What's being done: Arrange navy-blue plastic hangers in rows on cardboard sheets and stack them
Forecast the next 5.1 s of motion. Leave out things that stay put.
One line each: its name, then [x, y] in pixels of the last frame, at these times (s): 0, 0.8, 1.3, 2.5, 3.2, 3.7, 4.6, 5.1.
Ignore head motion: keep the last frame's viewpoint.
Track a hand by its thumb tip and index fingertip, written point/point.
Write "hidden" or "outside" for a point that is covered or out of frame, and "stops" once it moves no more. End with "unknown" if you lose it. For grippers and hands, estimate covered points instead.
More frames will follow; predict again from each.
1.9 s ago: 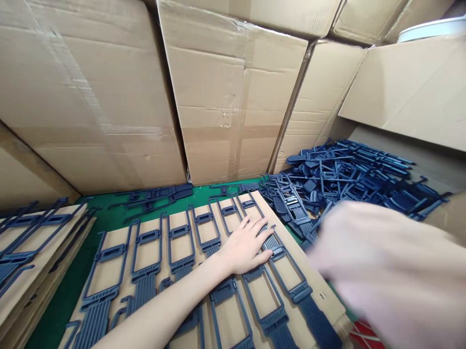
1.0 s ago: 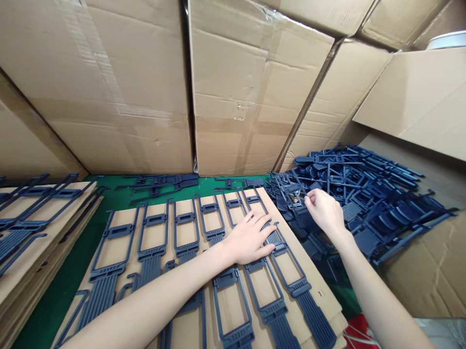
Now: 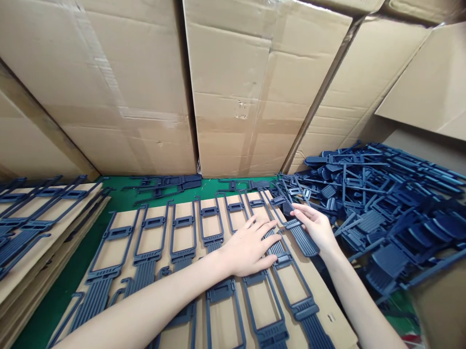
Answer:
navy-blue plastic hanger: hidden hidden hidden [301, 210] [302, 214] [325, 235] [341, 307] [344, 297]
left hand: [278, 259]/[283, 239] [277, 256]/[282, 240] [277, 254]/[285, 240] [270, 250]/[282, 241] [271, 250]/[282, 241] [270, 250]/[284, 240] [275, 253]/[284, 243] [282, 262]/[284, 242]
right hand: [293, 211]/[291, 206] [290, 214]/[288, 207] [290, 215]/[288, 208] [303, 210]/[299, 206] [303, 211]/[297, 204] [335, 232]/[332, 221] [352, 303]/[345, 287] [355, 291]/[350, 277]

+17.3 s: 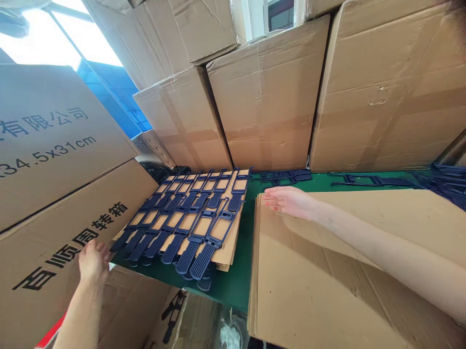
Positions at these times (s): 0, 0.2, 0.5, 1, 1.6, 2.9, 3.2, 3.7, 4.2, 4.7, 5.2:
navy-blue plastic hanger: [277, 179] [277, 179] [277, 179] [277, 179] [297, 176] [285, 209] [279, 219] [275, 218] stops
navy-blue plastic hanger: [373, 181] [373, 181] [373, 181] [373, 181] [373, 181] [373, 181] [374, 180] [376, 179] [337, 154] [306, 194] [293, 210]
left hand: [94, 224]/[101, 230] [93, 243]/[83, 247] [178, 271]/[157, 283] [301, 228]/[309, 215] [283, 209]/[293, 207] [269, 201]/[264, 187] [271, 209]/[256, 190] [267, 204]/[264, 195] [268, 206]/[266, 193] [268, 201]/[270, 191] [267, 201]/[270, 192]
right hand: [270, 196]/[266, 193] [286, 185]/[282, 185] [296, 186]/[293, 185] [297, 186]/[297, 188] [298, 185]/[301, 188] [283, 198]/[280, 197] [326, 168]/[326, 167] [356, 185]/[354, 178] [346, 141]/[345, 132] [298, 178]/[292, 174] [293, 190]/[286, 175]

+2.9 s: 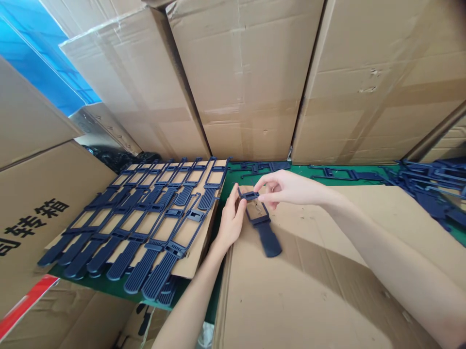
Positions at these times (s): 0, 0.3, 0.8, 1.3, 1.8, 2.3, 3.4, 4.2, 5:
navy-blue plastic hanger: [259, 218] [255, 223] [246, 220] stops
navy-blue plastic hanger: [349, 174] [350, 175] [351, 175] [320, 149] [285, 200] [269, 216] [268, 313] [275, 324] [236, 292]
left hand: [244, 200]/[240, 184] [248, 207]/[232, 186] [244, 202]/[241, 191] [244, 204]/[243, 189] [243, 200]/[246, 189] [241, 202]/[245, 190] [247, 208]/[251, 197] [245, 210]/[249, 195] [251, 208]/[256, 201]
right hand: [260, 199]/[256, 197] [307, 164]/[307, 162] [332, 180]/[331, 173] [330, 135]/[330, 124] [277, 178]/[270, 172] [271, 190]/[264, 172] [268, 272]/[266, 267] [266, 287]/[260, 275] [242, 262]/[241, 247]

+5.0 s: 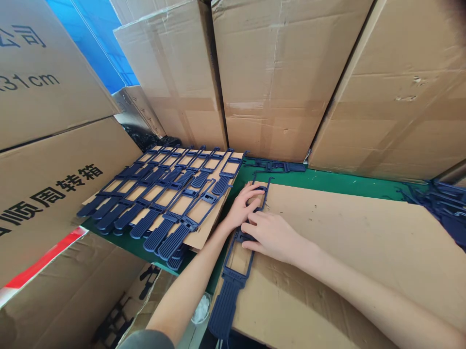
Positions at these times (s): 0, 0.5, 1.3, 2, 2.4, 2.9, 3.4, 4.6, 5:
navy-blue plastic hanger: [282, 166] [282, 166] [282, 166] [282, 166] [282, 166] [282, 166] [282, 166] [332, 195] [318, 212]
left hand: [261, 199]/[266, 193] [260, 199]/[265, 187] [274, 220]/[274, 203] [274, 220]/[275, 201] [273, 220]/[275, 202] stops
right hand: [245, 245]/[246, 233] [303, 179]/[305, 171] [309, 188]/[287, 179] [299, 182]/[297, 179] [294, 185]/[294, 172] [293, 182]/[294, 170] [294, 179]/[294, 170] [317, 181]/[315, 175] [308, 194]/[299, 187]

